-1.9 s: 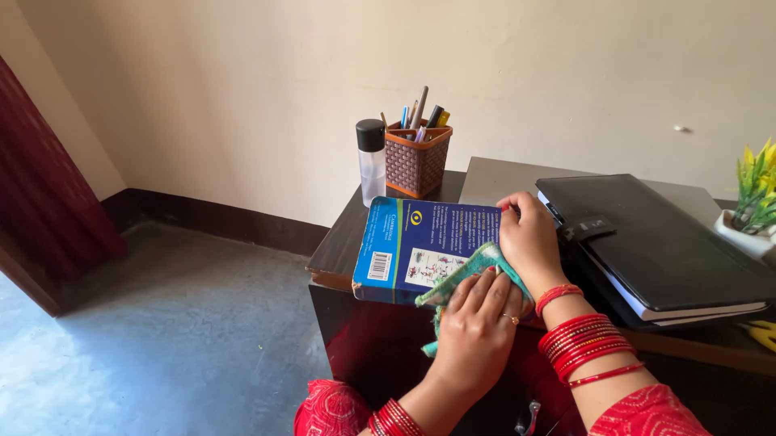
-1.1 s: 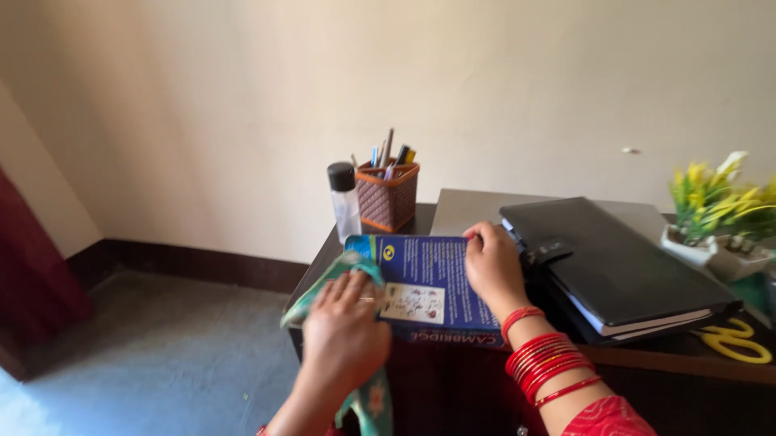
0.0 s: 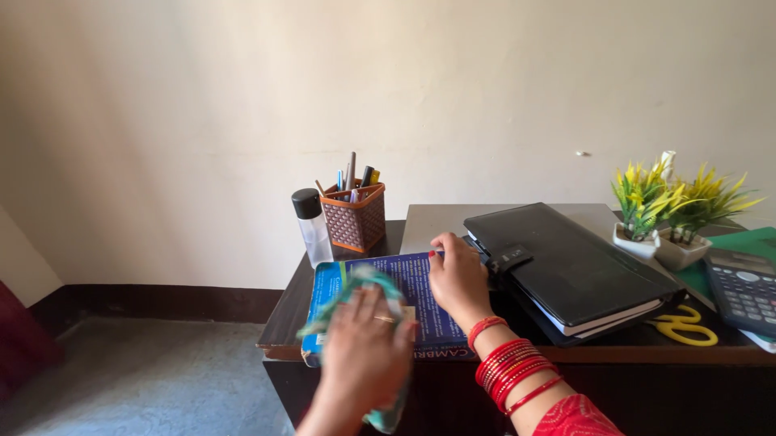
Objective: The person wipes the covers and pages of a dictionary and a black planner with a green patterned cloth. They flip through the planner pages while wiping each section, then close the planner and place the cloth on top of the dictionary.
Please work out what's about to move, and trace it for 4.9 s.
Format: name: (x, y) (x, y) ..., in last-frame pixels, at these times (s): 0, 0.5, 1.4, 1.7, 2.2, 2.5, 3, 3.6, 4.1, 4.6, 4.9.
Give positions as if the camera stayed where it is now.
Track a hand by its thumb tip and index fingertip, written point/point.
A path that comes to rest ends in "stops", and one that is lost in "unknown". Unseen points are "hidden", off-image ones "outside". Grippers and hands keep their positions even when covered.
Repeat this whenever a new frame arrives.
green floral cloth: (361, 321) (411, 333) (414, 318) (425, 325) (344, 328) (392, 321) (369, 325) (324, 371) outside (297, 331) (348, 296)
left hand: (414, 318)/(383, 288) (439, 300)/(434, 265) (433, 282)/(429, 247) (441, 288)/(435, 256) (357, 284)/(336, 259) (427, 302)/(402, 267) (393, 284)/(371, 254) (316, 341)/(317, 313) (308, 429)/(267, 435) (295, 322)/(298, 286) (390, 285)/(364, 245)
right hand: (436, 254)/(434, 248) (442, 242)/(441, 264) (426, 246)/(430, 254) (427, 247)/(436, 242) (429, 258)/(432, 254) (430, 244)/(435, 253) (434, 235)/(436, 246) (424, 259)/(429, 258) (423, 256)/(425, 257) (432, 252)/(427, 254) (430, 258)/(430, 256)

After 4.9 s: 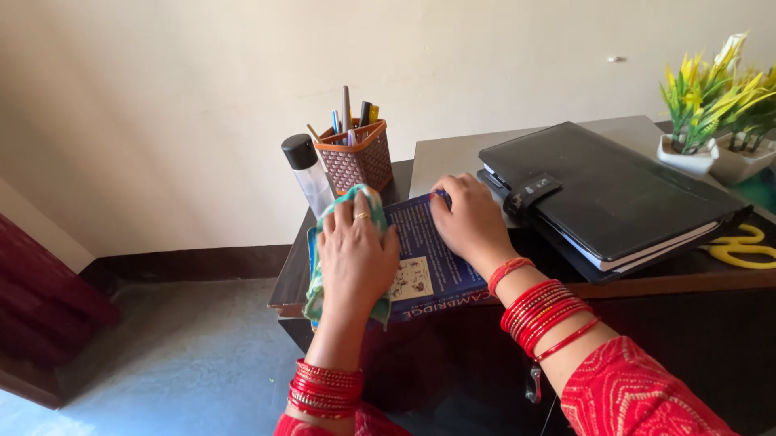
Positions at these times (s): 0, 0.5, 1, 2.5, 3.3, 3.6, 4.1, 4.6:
green floral cloth: (348, 248) (346, 263) (357, 262) stops
left hand: (392, 233)/(360, 193) (382, 240)/(387, 223) (398, 238)/(411, 213) (404, 240)/(407, 223) (389, 238)/(381, 226) (390, 237)/(383, 219) (405, 237)/(402, 214) (403, 239)/(408, 230)

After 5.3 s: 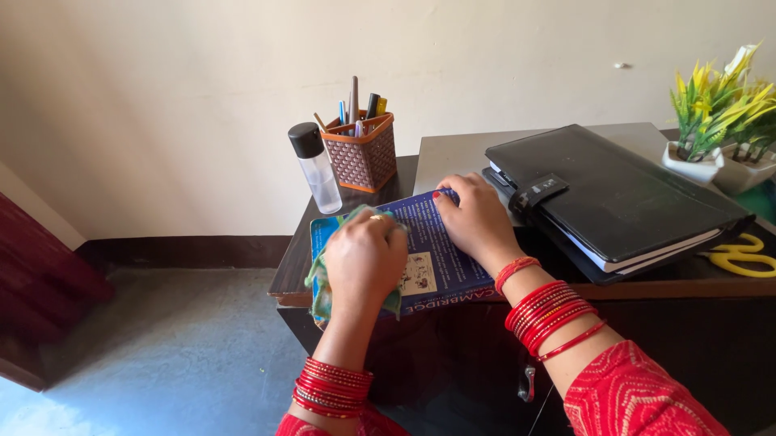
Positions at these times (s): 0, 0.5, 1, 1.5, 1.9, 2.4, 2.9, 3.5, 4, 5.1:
green floral cloth: (354, 260) (353, 259) (352, 258) (346, 258) (353, 262) (355, 260) (355, 262) (356, 260) (345, 280) (371, 246)
left hand: (393, 235)/(395, 232) (391, 234)/(390, 230) (379, 236)/(377, 222) (372, 233)/(362, 208) (396, 237)/(398, 228) (394, 238)/(395, 234) (404, 235)/(402, 230) (403, 240)/(406, 228) (398, 257)/(398, 247) (414, 219)/(412, 195)

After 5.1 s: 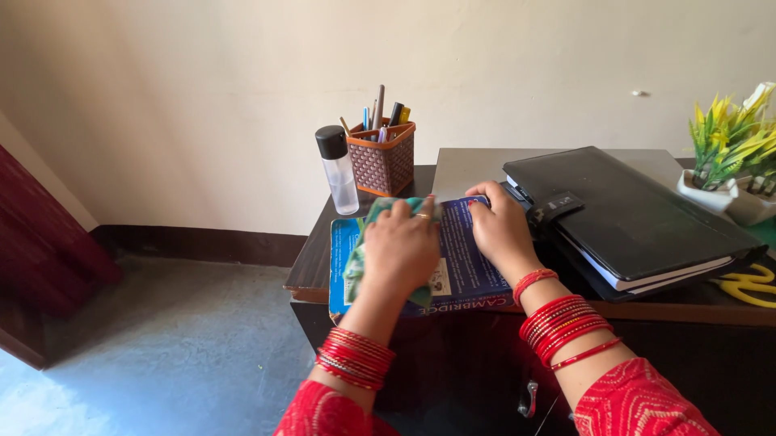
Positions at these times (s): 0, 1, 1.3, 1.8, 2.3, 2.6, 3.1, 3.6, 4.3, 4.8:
blue Cambridge dictionary: (423, 257) (423, 257) (418, 246) (442, 217) (425, 258) (426, 260) (429, 266) (427, 263) (427, 263) (427, 270)
green floral cloth: (388, 248) (351, 266) (335, 259) (380, 238) (350, 231) (433, 236) (418, 208) (389, 215) (395, 211) (386, 222)
left hand: (432, 226)/(432, 203) (413, 322)/(410, 259) (393, 284)/(379, 251) (394, 217)/(397, 221) (349, 207)/(331, 179) (471, 259)/(470, 224) (459, 214)/(449, 190) (410, 213)/(411, 204) (428, 213)/(419, 188) (427, 220)/(403, 201)
right hand: (472, 208)/(464, 200) (477, 204)/(462, 200) (516, 182)/(483, 179) (485, 214)/(464, 204) (467, 231)/(473, 191) (483, 234)/(464, 198) (482, 232)/(455, 187) (471, 230)/(448, 195) (472, 229)/(448, 203) (466, 232)/(442, 206)

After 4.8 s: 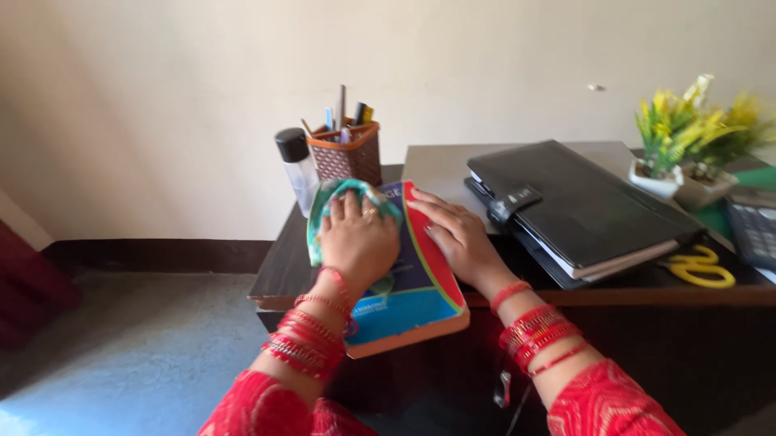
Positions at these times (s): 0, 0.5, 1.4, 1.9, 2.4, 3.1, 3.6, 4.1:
green floral cloth: (352, 220) (360, 205) (355, 213) (363, 286) (352, 214) (358, 222) (358, 257) (359, 208)
left hand: (392, 217)/(368, 199) (387, 207)/(387, 192) (384, 214)/(369, 190) (399, 311)/(384, 263) (382, 214)/(363, 191) (395, 233)/(387, 200) (397, 282)/(393, 243) (394, 213)/(391, 192)
right hand: (430, 227)/(406, 202) (402, 211)/(397, 190) (409, 213)/(397, 197) (407, 212)/(396, 196) (409, 214)/(398, 198) (412, 217)/(401, 197) (409, 218)/(396, 196) (412, 217)/(402, 190)

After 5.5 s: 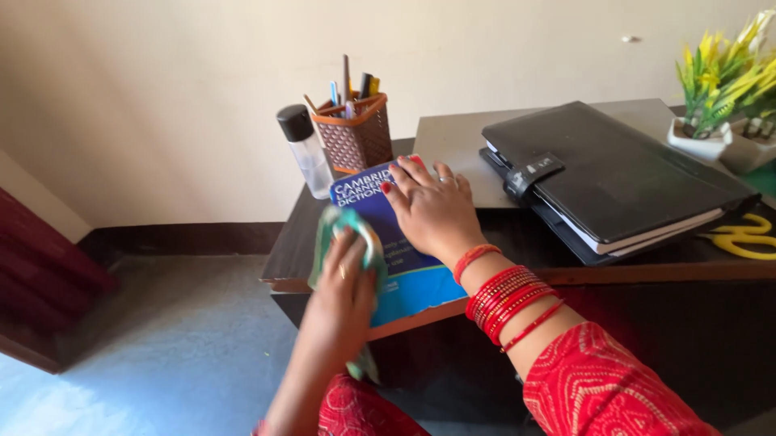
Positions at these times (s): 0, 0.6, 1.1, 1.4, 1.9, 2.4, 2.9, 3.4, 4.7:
blue Cambridge dictionary: (400, 246) (397, 244) (312, 260) (314, 249) (316, 235) (325, 222) stops
green floral cloth: (348, 260) (412, 358) (295, 369) (304, 349) (288, 329) (289, 321) (218, 274) (306, 225) (304, 224)
left hand: (368, 273)/(369, 236) (382, 311)/(390, 303) (265, 312)/(276, 318) (266, 293)/(286, 292) (263, 274)/(269, 307) (281, 259)/(270, 303) (186, 246)/(197, 261) (358, 216)/(339, 202) (330, 211)/(326, 219)
right hand: (385, 187)/(393, 167) (389, 186)/(393, 168) (391, 215)/(381, 193) (372, 238)/(372, 206) (363, 248)/(367, 205) (365, 246)/(369, 206) (365, 243)/(371, 206) (373, 248)/(367, 209) (431, 253)/(445, 213)

